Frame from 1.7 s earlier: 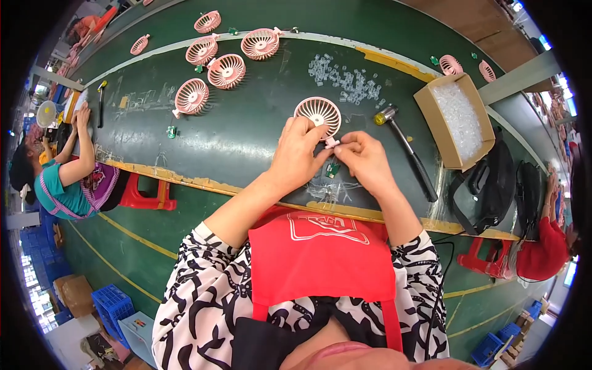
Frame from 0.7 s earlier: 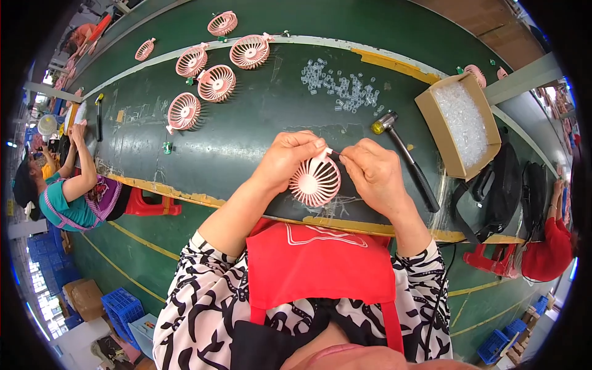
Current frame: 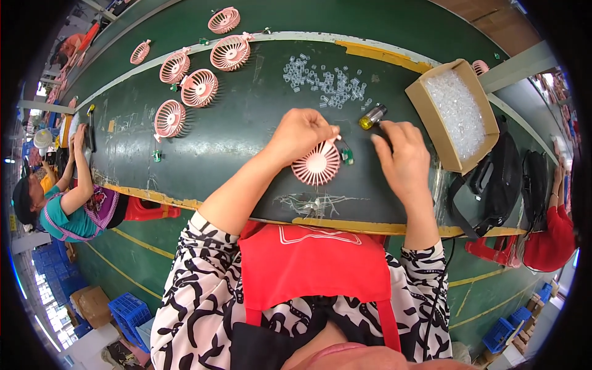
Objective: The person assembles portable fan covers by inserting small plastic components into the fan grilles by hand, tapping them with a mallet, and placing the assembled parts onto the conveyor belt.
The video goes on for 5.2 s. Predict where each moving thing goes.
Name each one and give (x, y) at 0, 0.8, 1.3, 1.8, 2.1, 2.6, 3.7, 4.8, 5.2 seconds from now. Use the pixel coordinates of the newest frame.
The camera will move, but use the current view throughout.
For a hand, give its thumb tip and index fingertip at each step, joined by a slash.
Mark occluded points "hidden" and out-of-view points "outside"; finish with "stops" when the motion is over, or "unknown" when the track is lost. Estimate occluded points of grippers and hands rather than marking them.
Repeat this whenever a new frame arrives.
pink fan grille: (316, 162) (307, 146) (300, 147) (303, 153) (303, 151) (306, 148) (303, 154) (332, 156) (351, 156)
yellow-tipped mallet with black handle: (385, 131) (423, 154) (372, 125) (399, 149) stops
pink fan grille: (224, 19) (224, 19) (224, 19) (224, 19) (300, 12) (257, 14) (222, 57) stops
left hand: (334, 131)/(326, 135) (327, 167)/(299, 117) (326, 171)/(298, 116) (300, 57)/(293, 43) (308, 27)/(301, 28) (275, 34)/(267, 43) (286, 75)/(284, 74) (309, 122)/(313, 116) (319, 126)/(323, 120)
right hand: (376, 141)/(382, 132) (383, 160)/(390, 142) (360, 137)/(365, 124) (329, 134)/(328, 134) (326, 139)/(326, 136) (328, 140)/(329, 137) (329, 138)/(326, 136) (340, 127)/(337, 128) (343, 128)/(337, 133)

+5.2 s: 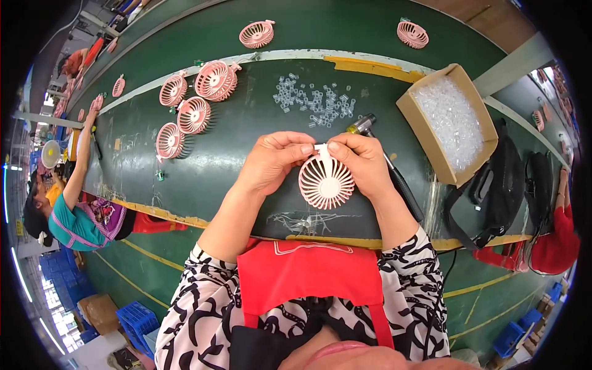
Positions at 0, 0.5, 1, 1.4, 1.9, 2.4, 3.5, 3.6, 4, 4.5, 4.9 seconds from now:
pink fan grille: (326, 181) (326, 177) (311, 169) (316, 71) (414, 56) stops
pink fan grille: (215, 80) (215, 80) (215, 80) (215, 80) (215, 80) (202, 69) (274, 137) (281, 134) (286, 128) (289, 126) (290, 131)
left hand: (305, 146)/(310, 140) (312, 152)/(317, 146) (308, 141)/(315, 142) (309, 72)/(305, 74) (285, 49)/(269, 42) (221, 76)/(218, 78) (287, 161)/(292, 154) (294, 160)/(295, 150) (303, 158)/(298, 133) (310, 154)/(304, 144) (309, 153)/(305, 136)
right hand: (329, 146)/(324, 151) (325, 147)/(323, 151) (328, 148)/(327, 149) (323, 142)/(326, 132) (326, 146)/(325, 137) (333, 138)/(330, 132) (323, 146)/(322, 138) (317, 158)/(320, 145) (316, 162)/(313, 159) (318, 160)/(315, 160) (325, 157)/(324, 154)

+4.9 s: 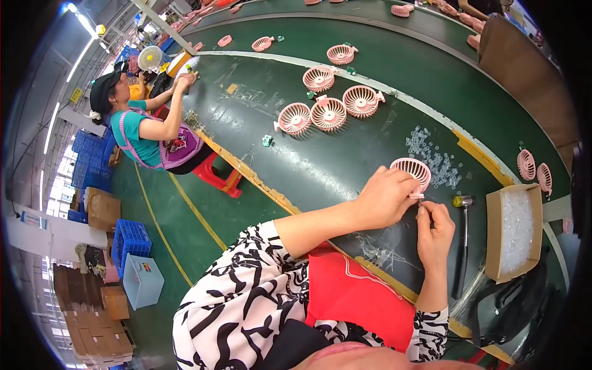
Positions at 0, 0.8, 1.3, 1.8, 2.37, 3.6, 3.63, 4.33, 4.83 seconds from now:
yellow-tipped mallet with black handle: (464, 242) (464, 242) (464, 242) (464, 242) (464, 242) (440, 206) (449, 203) (459, 231) (462, 247)
pink fan grille: (410, 175) (410, 174) (413, 177) (403, 221) (395, 224) (400, 202) (398, 202) (400, 205) (409, 215)
left hand: (413, 200)/(419, 186) (412, 204)/(417, 182) (412, 198)/(418, 189) (415, 203)/(416, 204) (415, 198)/(413, 206) (402, 225)/(399, 172) (402, 224)/(399, 171) (401, 225)/(402, 173) (418, 209)/(425, 179)
right hand: (422, 210)/(422, 207) (420, 211)/(417, 212) (417, 211)/(418, 206) (424, 216)/(428, 211) (425, 216)/(425, 216) (438, 220)/(447, 209) (444, 218)/(456, 207) (459, 240)/(466, 230) (428, 201)/(425, 201)

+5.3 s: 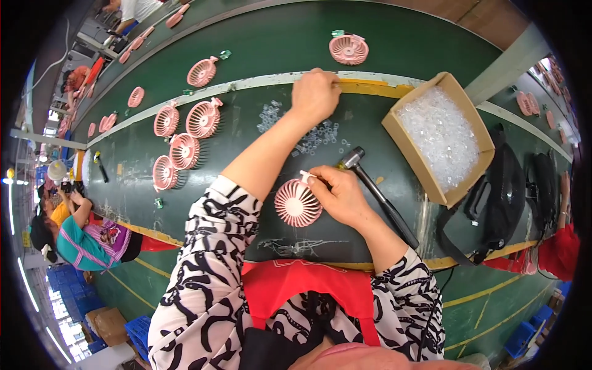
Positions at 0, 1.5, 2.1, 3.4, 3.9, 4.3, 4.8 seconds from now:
pink fan grille: (298, 203) (307, 219) (302, 79) (375, 73) stops
pink fan grille: (202, 71) (202, 71) (202, 71) (282, 171) (280, 164) (279, 156) (292, 184)
left hand: (337, 88)/(335, 83) (301, 183)/(306, 176) (307, 71)/(304, 63) (276, 206)/(273, 193) (292, 203)/(287, 188) (288, 190)/(283, 168) (289, 192)/(288, 182)
right hand: (310, 180)/(310, 178) (313, 181)/(310, 183) (316, 176)/(318, 167) (329, 155)/(324, 153) (304, 199)/(306, 194) (298, 194)/(296, 193) (300, 198)/(299, 192)

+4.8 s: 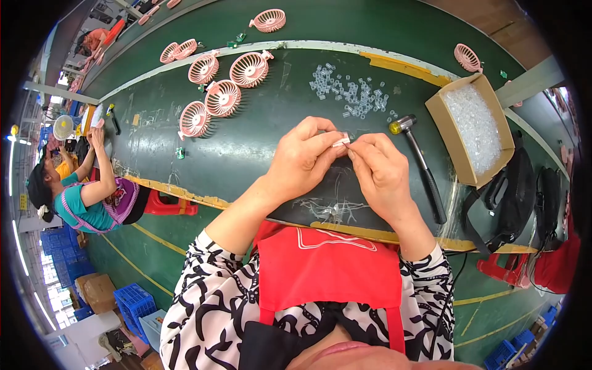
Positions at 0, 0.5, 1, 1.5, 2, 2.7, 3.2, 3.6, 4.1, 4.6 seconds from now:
yellow-tipped mallet with black handle: (420, 163) (420, 163) (420, 163) (407, 149) (411, 129) (420, 164) stops
pink fan grille: (335, 144) (330, 181) (345, 180) (346, 150) (342, 156) (349, 168) (344, 158) (346, 156) (345, 155) (345, 151)
pink fan grille: (269, 20) (269, 20) (269, 20) (269, 20) (269, 20) (269, 20) (269, 20) (269, 20) (417, 20) (275, 5)
left hand: (339, 147)/(341, 136) (337, 148)/(342, 154) (358, 146)/(356, 156) (351, 173)/(332, 124) (346, 180)/(323, 121) (346, 195)/(338, 128) (346, 105)/(344, 75) (371, 45)/(379, 22) (399, 42)/(393, 37) (281, 22)/(276, 22)
right hand: (352, 153)/(352, 147) (359, 158)/(359, 153) (372, 160)/(372, 156) (407, 159)/(414, 151) (398, 150)/(408, 134) (379, 149)/(382, 140) (352, 137)/(357, 139) (349, 143)/(356, 145) (349, 144)/(353, 143) (351, 138)/(357, 139)

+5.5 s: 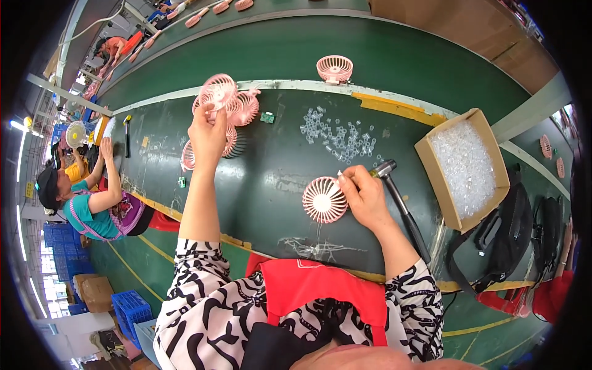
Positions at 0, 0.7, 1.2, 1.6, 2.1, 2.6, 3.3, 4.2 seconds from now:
pink fan grille: (325, 200) (326, 199) (334, 199) (353, 211) (342, 219) (341, 218) (348, 218) (343, 220)
pink fan grille: (218, 93) (211, 139) (211, 139) (211, 139) (211, 139) (211, 139) (211, 139) hidden
pink fan grille: (211, 106) (217, 143) (217, 143) (217, 143) (217, 143) (217, 143) (217, 143) hidden
left hand: (223, 109)/(212, 106) (297, 128)/(295, 123) (304, 132)/(303, 130) (339, 175)/(343, 169) (331, 180)/(338, 176) (331, 185)/(336, 180) (342, 188)/(348, 183) (335, 188)/(340, 185)
right hand: (340, 179)/(345, 180) (346, 185)/(346, 181) (352, 184)/(350, 181) (367, 183)/(363, 183) (351, 187)/(347, 188) (349, 188)/(344, 191) (357, 185)/(353, 188) (350, 188)/(346, 191)

